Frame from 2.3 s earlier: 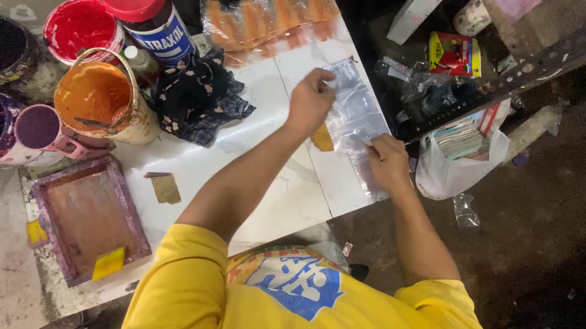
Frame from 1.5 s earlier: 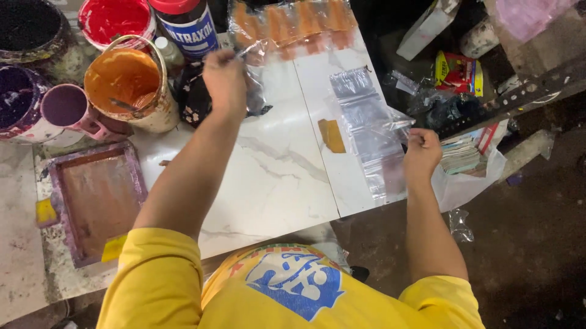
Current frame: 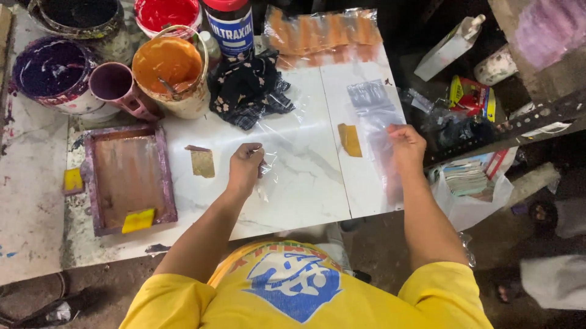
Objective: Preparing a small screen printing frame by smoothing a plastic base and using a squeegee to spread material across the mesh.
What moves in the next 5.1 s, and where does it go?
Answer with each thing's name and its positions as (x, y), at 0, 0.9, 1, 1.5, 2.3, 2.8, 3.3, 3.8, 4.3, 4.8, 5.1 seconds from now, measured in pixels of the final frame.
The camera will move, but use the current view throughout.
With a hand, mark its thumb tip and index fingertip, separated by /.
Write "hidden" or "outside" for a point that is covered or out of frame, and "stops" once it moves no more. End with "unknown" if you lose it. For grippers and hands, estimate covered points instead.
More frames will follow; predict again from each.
clear plastic sheet: (270, 160) (274, 191) (265, 186) (280, 167) (287, 171) (283, 176) (281, 170) stops
left hand: (261, 152)/(260, 148) (261, 179)/(264, 171) (257, 192)/(261, 181) (228, 189)/(230, 183) (232, 183)/(228, 174) (217, 173)/(216, 166) (221, 180)/(214, 170) stops
right hand: (392, 136)/(390, 136) (304, 170)/(285, 172) (308, 160)/(296, 158) (333, 153)/(339, 152) (342, 161)/(346, 159) (344, 160)/(343, 159) (348, 156)/(355, 149) (368, 159)/(375, 141) (384, 151)/(385, 155) (400, 169)/(393, 165) (356, 170)/(355, 164)

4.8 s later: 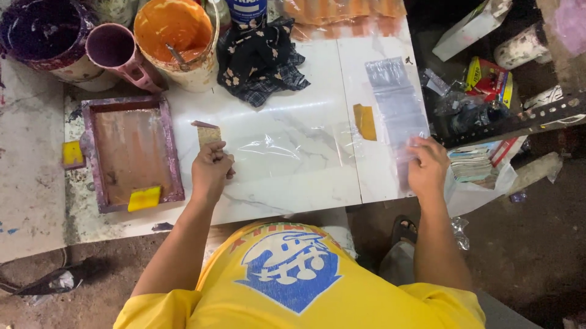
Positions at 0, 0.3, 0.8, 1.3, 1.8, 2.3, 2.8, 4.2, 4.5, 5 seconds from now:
left hand: (228, 159)/(222, 147) (228, 159)/(223, 147) (232, 163)/(226, 156) (229, 165)/(227, 157) (235, 163)/(226, 155) (236, 165)/(229, 155) (237, 157)/(225, 142) (227, 144)/(227, 145) (226, 146)/(223, 149) (219, 148)/(220, 144)
right hand: (415, 157)/(408, 152) (370, 156)/(370, 149) (357, 152)/(365, 154) (360, 151)/(362, 152) (361, 147)/(366, 147) (357, 133)/(361, 131) (355, 127)/(356, 135) (354, 140)/(352, 139) (350, 132)/(351, 140) (357, 129)/(357, 136)

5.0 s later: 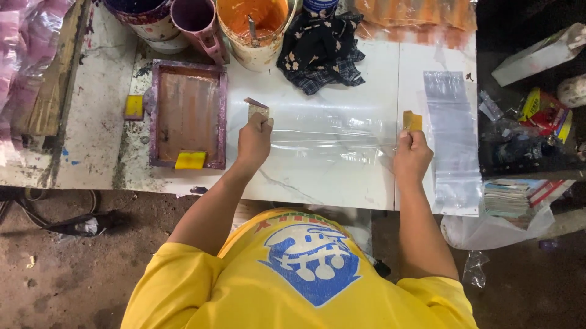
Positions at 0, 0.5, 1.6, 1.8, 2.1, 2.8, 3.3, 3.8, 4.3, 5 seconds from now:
right hand: (405, 134)/(403, 142) (407, 134)/(405, 143) (396, 136)/(396, 139) (391, 129)/(392, 134) (394, 125)/(391, 129) (403, 127)/(399, 133) (402, 127)/(397, 133) (402, 127)/(397, 133) (402, 128)/(397, 133) (394, 137)/(402, 128)

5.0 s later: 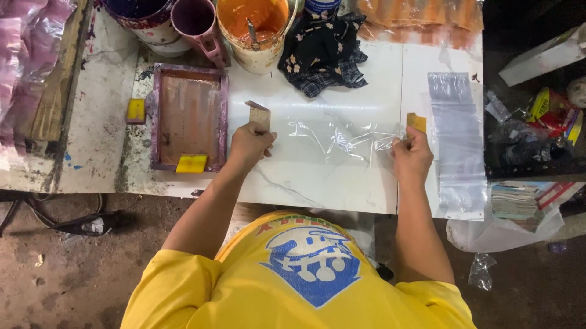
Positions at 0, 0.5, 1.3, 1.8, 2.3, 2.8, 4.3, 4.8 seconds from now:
right hand: (398, 140)/(406, 131) (400, 141)/(407, 132) (394, 142)/(410, 129) (397, 149)/(408, 133) (398, 145)/(409, 134) (399, 148)/(409, 137) (402, 148)/(411, 142) (406, 156)/(410, 148)

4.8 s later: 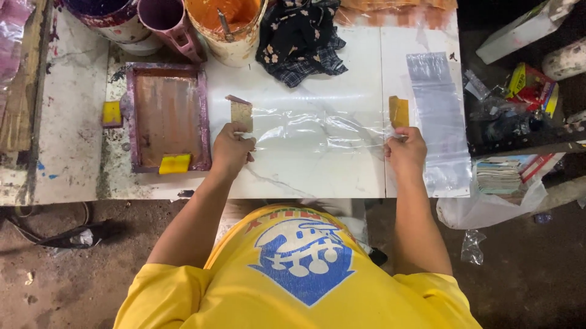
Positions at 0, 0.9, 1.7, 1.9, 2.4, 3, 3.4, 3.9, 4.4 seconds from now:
left hand: (251, 141)/(244, 130) (253, 147)/(244, 133) (297, 155)/(278, 125) (295, 154)/(273, 125) (294, 159)/(274, 131) (307, 167)/(296, 133) (301, 150)/(278, 121) (296, 153)/(274, 124) (294, 152)/(273, 122)
right hand: (391, 141)/(394, 133) (392, 146)/(397, 137) (392, 135)/(398, 110) (420, 137)/(418, 119) (350, 143)/(360, 121) (341, 146)/(354, 123) (340, 146)/(353, 125) (350, 141)/(363, 120) (352, 140)/(364, 121)

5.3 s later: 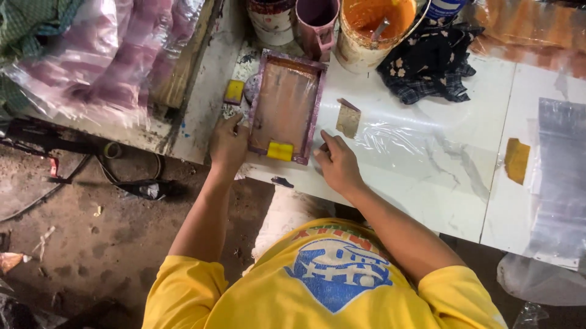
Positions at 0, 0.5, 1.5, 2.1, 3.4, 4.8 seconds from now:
purple screen printing frame: (287, 107) (285, 106) (437, 159) (478, 169) (480, 170) (471, 166)
yellow squeegee: (280, 151) (280, 150) (429, 207) (470, 214) (473, 216) (465, 214)
left hand: (245, 126)/(242, 116) (248, 125)/(249, 118) (388, 178)/(386, 165) (428, 185)/(426, 174) (428, 191)/(426, 178) (418, 191)/(414, 175)
right hand: (317, 150)/(324, 133) (308, 139)/(313, 126) (474, 202)/(472, 187) (525, 209)/(510, 195) (518, 211)/(510, 197) (501, 210)/(509, 194)

